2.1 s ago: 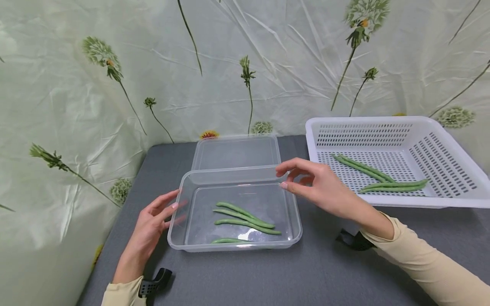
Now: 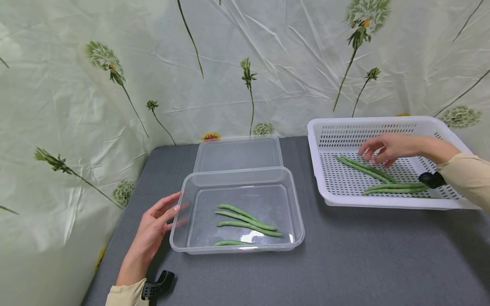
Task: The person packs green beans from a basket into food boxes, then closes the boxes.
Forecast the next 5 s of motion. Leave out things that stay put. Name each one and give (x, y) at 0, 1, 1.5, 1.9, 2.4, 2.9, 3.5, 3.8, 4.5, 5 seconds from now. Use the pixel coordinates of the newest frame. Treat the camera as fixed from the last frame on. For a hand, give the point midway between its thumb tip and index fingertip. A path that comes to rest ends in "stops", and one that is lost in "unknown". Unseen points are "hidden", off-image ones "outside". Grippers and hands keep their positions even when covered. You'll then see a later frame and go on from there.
green bean: (372, 169) (371, 170) (373, 165) (377, 157) (370, 152) (362, 153) (339, 159) (321, 158) (276, 177) (259, 196)
right hand: (365, 160) (361, 169) (364, 164) (364, 151) (363, 143) (356, 144) (334, 148) (318, 149) (273, 168) (251, 194)

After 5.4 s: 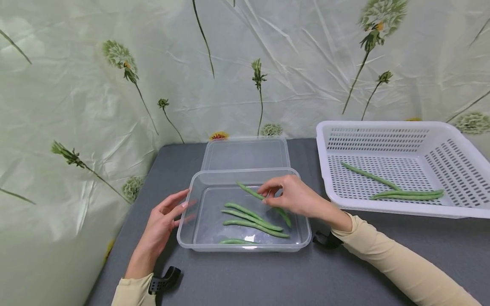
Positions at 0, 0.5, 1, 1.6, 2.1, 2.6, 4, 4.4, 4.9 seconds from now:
green bean: (266, 201) (264, 214) stops
right hand: (259, 201) (260, 196) (270, 199) (309, 188) (340, 177) (362, 172) (369, 168) (365, 176) (366, 175)

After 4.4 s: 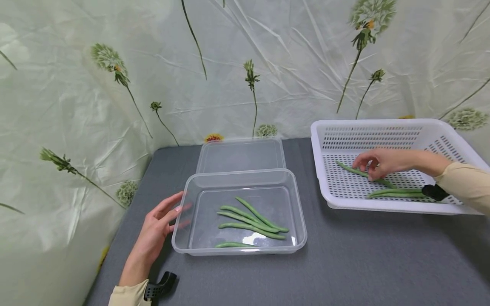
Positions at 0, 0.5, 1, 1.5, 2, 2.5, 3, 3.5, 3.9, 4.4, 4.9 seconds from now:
green bean: (367, 174) (368, 173) (375, 164) (375, 156) (374, 154) (367, 149) (331, 154) (287, 183) (264, 193) (263, 202) (264, 206)
right hand: (361, 175) (361, 174) (364, 161) (368, 148) (367, 145) (360, 138) (329, 147) (282, 178) (259, 192) (255, 202) (252, 199)

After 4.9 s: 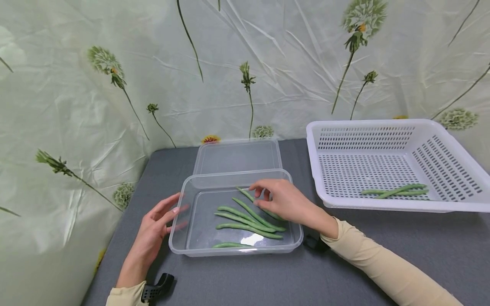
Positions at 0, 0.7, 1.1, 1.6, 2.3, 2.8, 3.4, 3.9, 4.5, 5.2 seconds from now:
green bean: (401, 189) (401, 189) (401, 189) (401, 189) (401, 189) (401, 189) (396, 185) (394, 178) (392, 166) (387, 154)
right hand: (249, 199) (257, 193) (293, 187) (352, 174) (375, 177) (386, 192) (381, 188) (378, 180) (374, 156) (373, 140)

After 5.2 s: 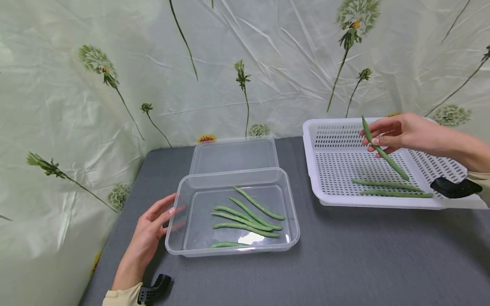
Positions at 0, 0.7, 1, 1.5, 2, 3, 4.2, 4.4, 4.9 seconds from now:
green bean: (381, 152) (363, 153) (350, 159) (322, 161) (290, 175) (262, 206) (259, 211) stops
right hand: (368, 138) (355, 139) (344, 144) (320, 147) (286, 161) (243, 199) (264, 189) (274, 187) (313, 178)

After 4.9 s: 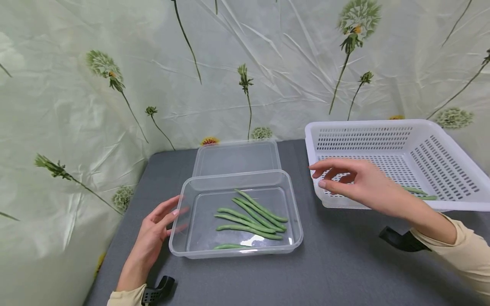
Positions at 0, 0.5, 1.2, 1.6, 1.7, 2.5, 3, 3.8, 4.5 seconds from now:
green bean: (391, 186) (391, 186) (391, 186) (392, 186) (391, 187) (383, 175) (381, 163) (350, 149) (293, 178)
right hand: (315, 179) (353, 174) (375, 180) (381, 187) (381, 188) (376, 177) (369, 157) (344, 141) (288, 171)

